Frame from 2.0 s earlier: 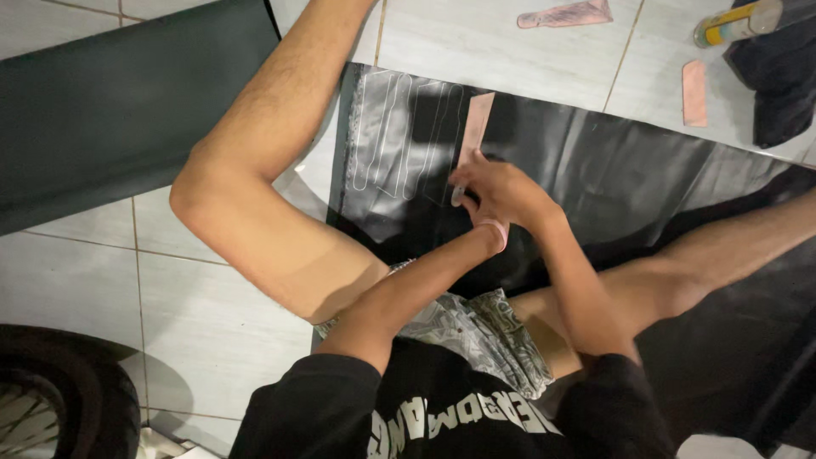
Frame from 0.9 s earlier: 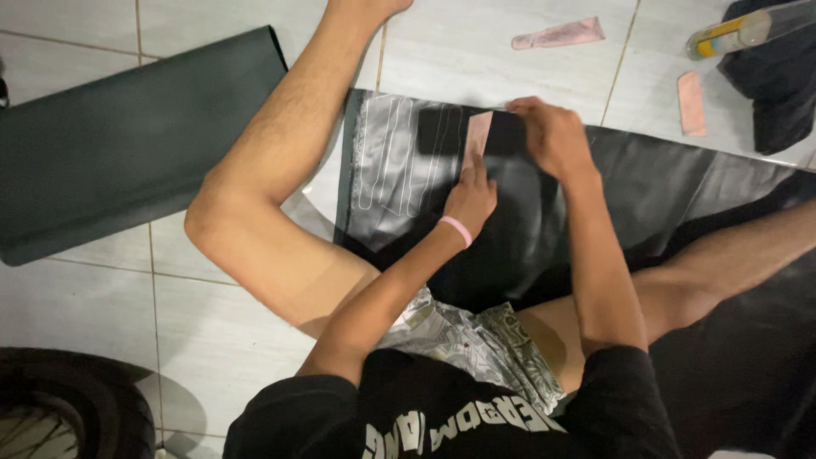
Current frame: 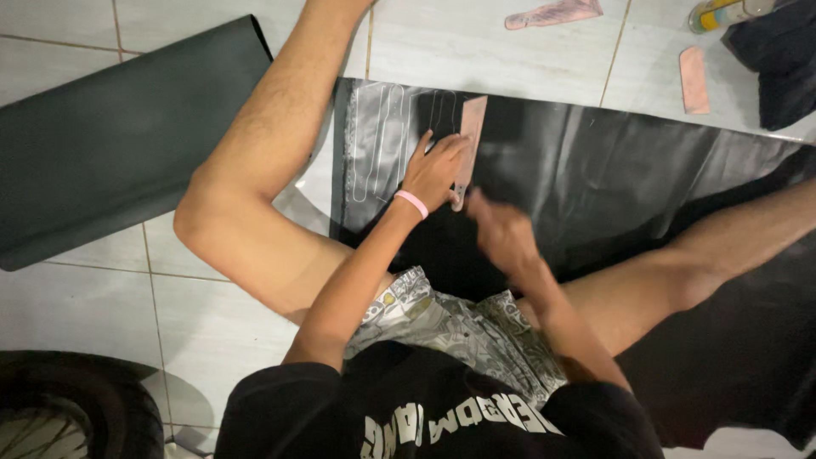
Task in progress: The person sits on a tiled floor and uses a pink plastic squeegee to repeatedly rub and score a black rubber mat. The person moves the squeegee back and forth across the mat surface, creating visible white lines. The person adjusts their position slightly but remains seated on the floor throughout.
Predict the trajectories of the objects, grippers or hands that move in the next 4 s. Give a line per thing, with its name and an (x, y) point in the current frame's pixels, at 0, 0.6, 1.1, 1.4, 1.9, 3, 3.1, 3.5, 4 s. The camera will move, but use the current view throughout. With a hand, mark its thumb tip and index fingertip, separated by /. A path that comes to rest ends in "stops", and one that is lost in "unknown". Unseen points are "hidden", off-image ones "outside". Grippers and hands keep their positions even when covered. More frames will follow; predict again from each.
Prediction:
pink strap-shaped template (squeegee): (468, 150) (466, 152) (466, 149) (461, 147) (498, 158) (485, 154) stops
thin marking pen: (484, 159) (473, 201) (472, 193) (481, 184) (562, 188) (553, 205) (553, 205) (553, 205) hidden
left hand: (455, 198)/(466, 147) (452, 199)/(464, 149) (450, 197)/(468, 156) (448, 189)/(460, 159) (481, 172)/(488, 177) (467, 195)/(478, 148) (468, 196)/(478, 149) (469, 198)/(478, 150) (479, 182)/(495, 152)
right hand: (485, 211)/(475, 192) (489, 215)/(480, 206) (488, 200)/(480, 192) (502, 193)/(493, 187) (573, 185)/(566, 183) (479, 216)/(493, 173) (478, 216)/(493, 174) (480, 215)/(495, 174) (492, 206)/(480, 198)

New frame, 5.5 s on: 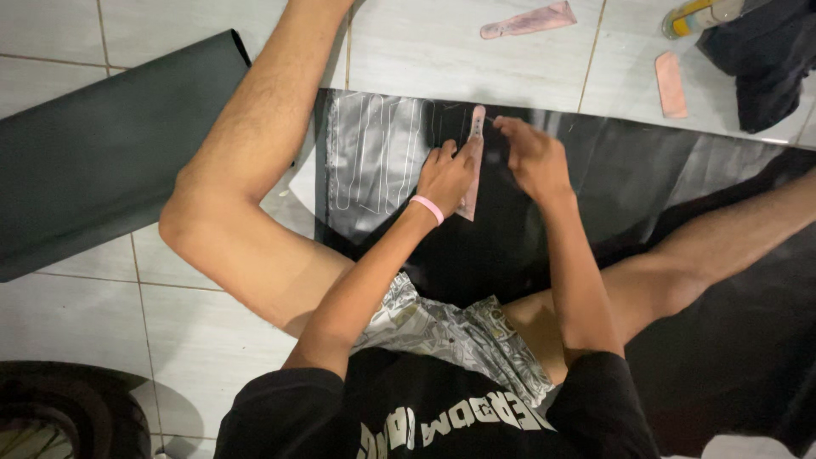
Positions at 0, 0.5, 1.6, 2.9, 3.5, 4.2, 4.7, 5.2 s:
pink strap-shaped template (squeegee): (473, 163) (473, 163) (472, 162) (493, 164) stops
thin marking pen: (493, 121) (469, 225) (491, 122) (563, 206) (562, 204) (559, 147) (532, 130) (504, 112)
left hand: (458, 186)/(467, 158) (460, 201)/(467, 156) (461, 192)/(481, 171) (475, 204)/(479, 153) (474, 210)/(480, 155) (484, 203)/(496, 175) (480, 207)/(499, 168) (502, 192)/(500, 176)
right hand: (512, 136)/(500, 124) (484, 237)/(474, 226) (503, 125)/(496, 121) (486, 219)/(504, 169) (482, 220)/(499, 172) (541, 161)/(543, 150) (502, 213)/(490, 211) (528, 116)/(511, 111)

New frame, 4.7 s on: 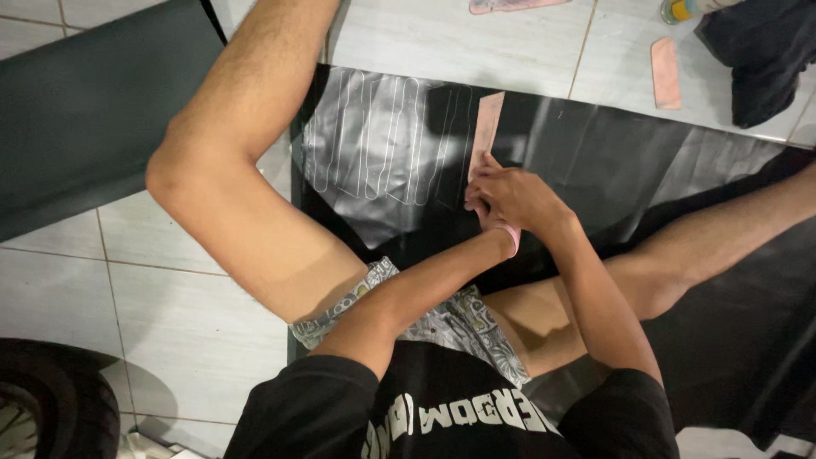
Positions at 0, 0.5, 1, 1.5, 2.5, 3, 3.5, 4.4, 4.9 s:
pink strap-shaped template (squeegee): (482, 149) (481, 150) (480, 150) (477, 149) (437, 140) (497, 169) (499, 158) (494, 153) (495, 151)
thin marking pen: (522, 116) (494, 96) (485, 158) (477, 215) (545, 179) hidden hidden (563, 204) (564, 203)
left hand: (466, 195)/(488, 155) (490, 180)/(489, 163) (466, 183)/(476, 152) (462, 195)/(469, 154) (434, 159)/(431, 140) (483, 182)/(490, 171) (481, 197)/(492, 148) (475, 201)/(489, 149) (475, 201)/(490, 147)
right hand: (488, 201)/(476, 199) (518, 101)/(501, 95) (510, 184)/(499, 159) (496, 225)/(484, 213) (569, 189)/(556, 188) (499, 218)/(524, 176) (489, 221)/(509, 169) stops

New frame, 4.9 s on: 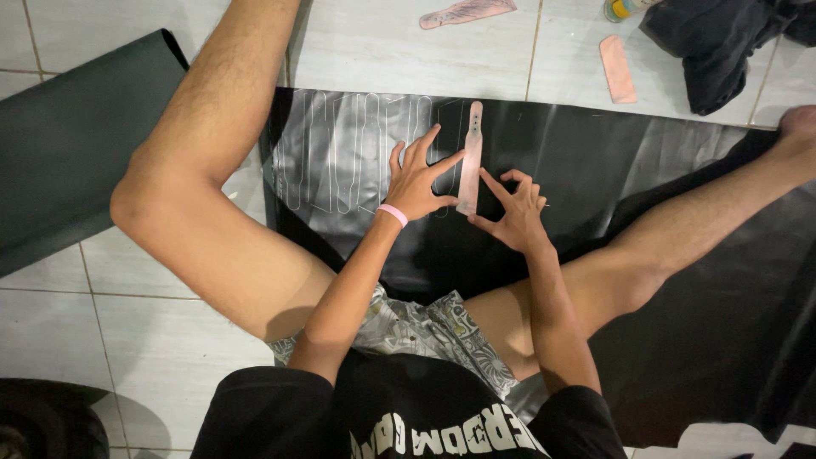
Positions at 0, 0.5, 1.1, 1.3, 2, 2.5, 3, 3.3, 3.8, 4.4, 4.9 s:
pink strap-shaped template (squeegee): (472, 158) (475, 156) (477, 160) (476, 159) (473, 162) (470, 160) (469, 159) (469, 157) (469, 157) (436, 160) (438, 149)
thin marking pen: (544, 204) (555, 140) (504, 114) (486, 105) (478, 224) (489, 213) (489, 128) (487, 127) (489, 123) (529, 117) (571, 158)
left hand: (457, 209)/(465, 155) (468, 195)/(479, 171) (463, 201)/(486, 165) (479, 191)/(484, 165) (460, 197)/(461, 174) (459, 196)/(464, 167) (456, 194)/(477, 169) (456, 190)/(479, 168) (455, 190)/(479, 166) (455, 178)/(446, 166) (436, 163)/(433, 137)
right hand: (471, 224)/(483, 175) (538, 156)/(538, 145) (492, 180)/(479, 173) (511, 121)/(492, 110) (498, 240)/(487, 225) (511, 224)/(501, 213) (506, 131)/(500, 128) (506, 129)/(498, 125) (507, 125)/(496, 119) (555, 125)/(539, 121) (593, 167)/(580, 160)

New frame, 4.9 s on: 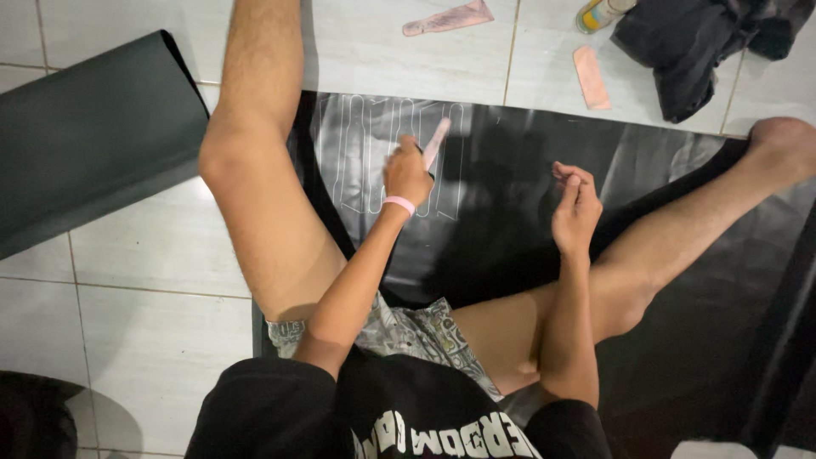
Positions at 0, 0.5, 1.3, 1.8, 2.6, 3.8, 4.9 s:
pink strap-shaped template (squeegee): (427, 158) (480, 171) stops
thin marking pen: (555, 167) (552, 183) (547, 207) (548, 207) hidden (508, 113) (482, 216)
left hand: (425, 171)/(422, 146) (465, 197)/(470, 182) (463, 211)/(466, 162) (465, 212)/(469, 160) (484, 201)/(506, 179) (490, 186)/(487, 161) (467, 214)/(475, 166)
right hand: (576, 175)/(564, 169) (488, 221)/(502, 177) (473, 224)/(486, 171) (473, 221)/(487, 170) (485, 218)/(478, 217) (528, 125)/(517, 115) (502, 224)/(493, 216)

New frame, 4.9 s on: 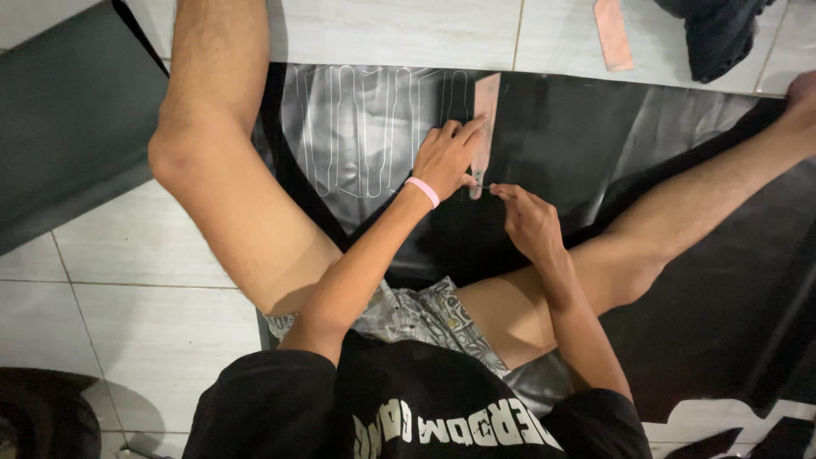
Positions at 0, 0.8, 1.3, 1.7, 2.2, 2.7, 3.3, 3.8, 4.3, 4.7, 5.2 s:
pink strap-shaped template (squeegee): (482, 134) (434, 120) (502, 142) (493, 133) (495, 131) (496, 132) (496, 133) (498, 134) stops
thin marking pen: (487, 189) (574, 127) (573, 157) (572, 180) (572, 182) (573, 182) hidden hidden hidden (517, 74) (522, 100)
left hand: (471, 185)/(479, 134) (434, 140)/(429, 119) (497, 151)/(503, 146) (478, 179)/(487, 122) (480, 182)/(486, 128) (481, 184)/(488, 128) (499, 161)/(495, 140) (485, 173)/(522, 149) (505, 181)/(514, 156) (502, 158)/(508, 131) (484, 165)/(497, 128)
right hand: (508, 197)/(499, 189) (604, 129)/(588, 128) (527, 169)/(541, 142) (493, 195)/(505, 149) (493, 196)/(506, 151) (492, 199)/(506, 151) (518, 172)/(539, 135) (504, 190)/(497, 184) (516, 165)/(503, 162) (538, 73)/(525, 72) (548, 122)/(530, 107)

